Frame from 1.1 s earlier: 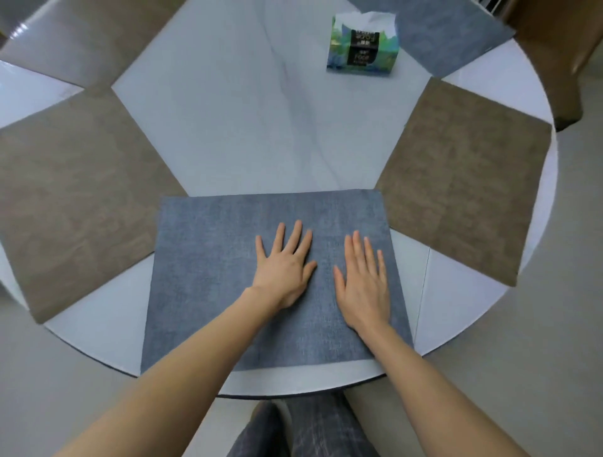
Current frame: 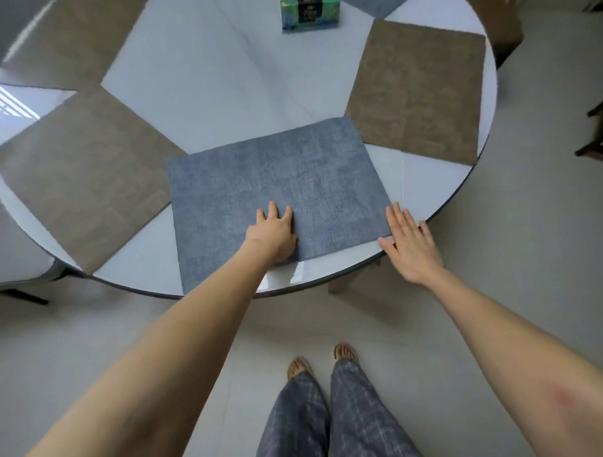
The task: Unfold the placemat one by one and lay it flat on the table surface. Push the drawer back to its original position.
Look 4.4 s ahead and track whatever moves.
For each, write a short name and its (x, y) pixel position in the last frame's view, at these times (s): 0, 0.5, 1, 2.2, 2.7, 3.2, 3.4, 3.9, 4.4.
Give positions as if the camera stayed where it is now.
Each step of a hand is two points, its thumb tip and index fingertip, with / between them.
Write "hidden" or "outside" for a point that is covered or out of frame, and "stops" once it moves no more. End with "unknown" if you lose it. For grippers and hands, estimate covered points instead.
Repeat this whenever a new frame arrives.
left hand: (295, 231)/(288, 209) outside/(591, 264) outside unknown
right hand: (381, 237)/(390, 207) outside outside unknown

